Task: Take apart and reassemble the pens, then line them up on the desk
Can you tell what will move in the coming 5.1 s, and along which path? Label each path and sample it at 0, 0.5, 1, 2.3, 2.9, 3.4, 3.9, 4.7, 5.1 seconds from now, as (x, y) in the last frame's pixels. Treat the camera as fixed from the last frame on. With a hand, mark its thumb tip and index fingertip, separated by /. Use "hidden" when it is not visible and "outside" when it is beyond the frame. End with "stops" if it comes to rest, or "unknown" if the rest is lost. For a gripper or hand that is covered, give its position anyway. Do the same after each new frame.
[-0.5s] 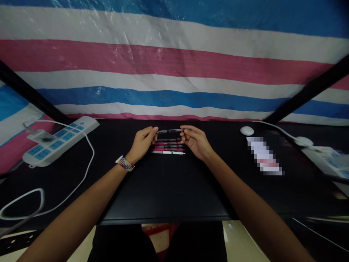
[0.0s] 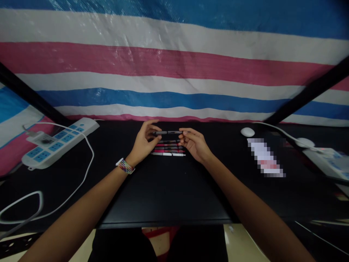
left hand: (164, 136)/(159, 123) (164, 135)/(160, 126) (160, 134)/(160, 140) (162, 133)/(161, 137) (162, 133)/(162, 133) (162, 132)/(161, 127) stops
right hand: (182, 133)/(180, 130) (183, 131)/(182, 128) (184, 129)/(182, 129) (182, 129)/(180, 129) (186, 129)/(181, 127) (188, 130)/(182, 126) (188, 130)/(183, 126) (186, 129)/(181, 126) (187, 127)/(181, 124)

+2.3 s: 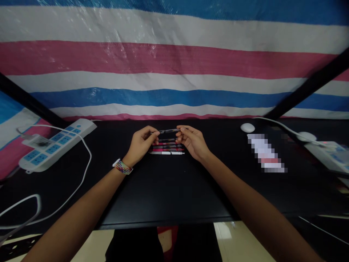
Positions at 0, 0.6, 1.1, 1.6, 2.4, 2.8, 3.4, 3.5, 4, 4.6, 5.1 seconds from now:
black and clear pen: (168, 131) (165, 130) (167, 129) (166, 130) (163, 129) (163, 128) (165, 136) (164, 136) (165, 139) stops
left hand: (160, 132)/(158, 136) (159, 132)/(159, 132) (159, 131)/(158, 126) (160, 131)/(158, 128) (158, 130)/(157, 127) (158, 130)/(157, 128) (156, 134)/(157, 132) (155, 134)/(157, 134) (155, 138)/(158, 138) (154, 137)/(158, 138) (151, 128)/(155, 127)
right hand: (179, 128)/(178, 128) (184, 127)/(179, 125) (185, 128)/(179, 125) (186, 128)/(181, 124) (184, 127)/(179, 124) (184, 125)/(178, 123) (179, 136)/(174, 133) (180, 137)/(173, 135) (181, 138)/(173, 138) (182, 138)/(174, 138) (185, 132)/(180, 128)

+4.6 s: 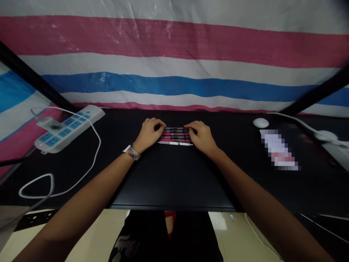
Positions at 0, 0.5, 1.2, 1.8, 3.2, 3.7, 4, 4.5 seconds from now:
white pen: (176, 143) (176, 143) (176, 143) (173, 147) (179, 122) (177, 122) (178, 121) (179, 119)
left hand: (162, 127)/(166, 128) (159, 117)/(163, 116) (161, 117)/(164, 120) (165, 120)/(168, 122) (167, 117)/(164, 124) (169, 123)/(165, 120) (167, 120)/(163, 128) (161, 113)/(160, 127)
right hand: (191, 129)/(182, 128) (194, 122)/(189, 118) (183, 127)/(179, 128) (171, 148)/(170, 148) (186, 123)/(188, 121) (187, 121)/(190, 118) stops

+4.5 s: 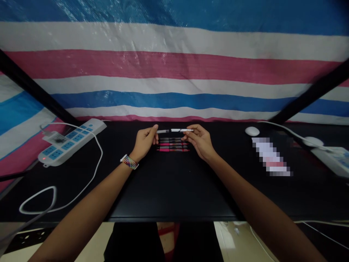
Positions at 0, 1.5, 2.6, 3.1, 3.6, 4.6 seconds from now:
left hand: (159, 125)/(159, 139) (162, 128)/(160, 131) (157, 124)/(153, 140) (158, 125)/(155, 140) (161, 126)/(156, 133) (160, 126)/(161, 137)

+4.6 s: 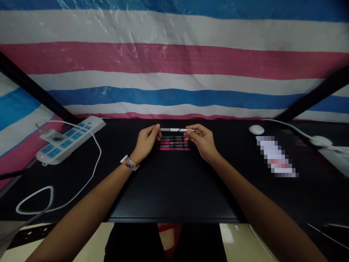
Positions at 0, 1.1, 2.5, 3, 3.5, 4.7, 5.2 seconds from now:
left hand: (159, 124)/(161, 136) (166, 131)/(166, 132) (165, 130)/(165, 129) (166, 130)/(165, 130) (166, 130)/(165, 130) (162, 131)/(164, 129) (162, 134)/(165, 134)
right hand: (185, 131)/(186, 129) (190, 127)/(184, 127) (192, 126)/(185, 123) (194, 126)/(184, 123) (193, 127)/(185, 123) (187, 133)/(182, 129) (187, 136)/(180, 133)

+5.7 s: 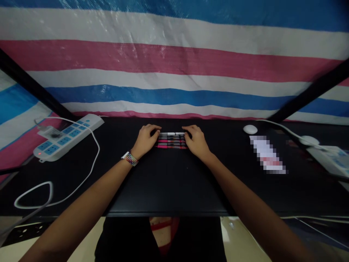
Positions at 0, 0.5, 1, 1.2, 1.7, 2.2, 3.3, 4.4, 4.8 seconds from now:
red pen: (171, 147) (171, 147) (171, 147) (171, 147) (171, 151) (171, 143) (173, 132) (172, 129) (172, 128)
left hand: (159, 130)/(162, 130) (161, 125)/(164, 123) (160, 127)/(163, 128) (161, 128)/(165, 130) (162, 128)/(165, 133) (167, 133)/(169, 134) (162, 130)/(166, 131) (163, 128)/(163, 127) (160, 124)/(160, 130)
right hand: (186, 133)/(180, 128) (182, 130)/(179, 123) (182, 133)/(179, 126) (181, 135)/(176, 131) (169, 151)/(167, 153) (172, 145)/(172, 147) (181, 132)/(182, 130) (184, 128)/(184, 127) (182, 129)/(183, 127)

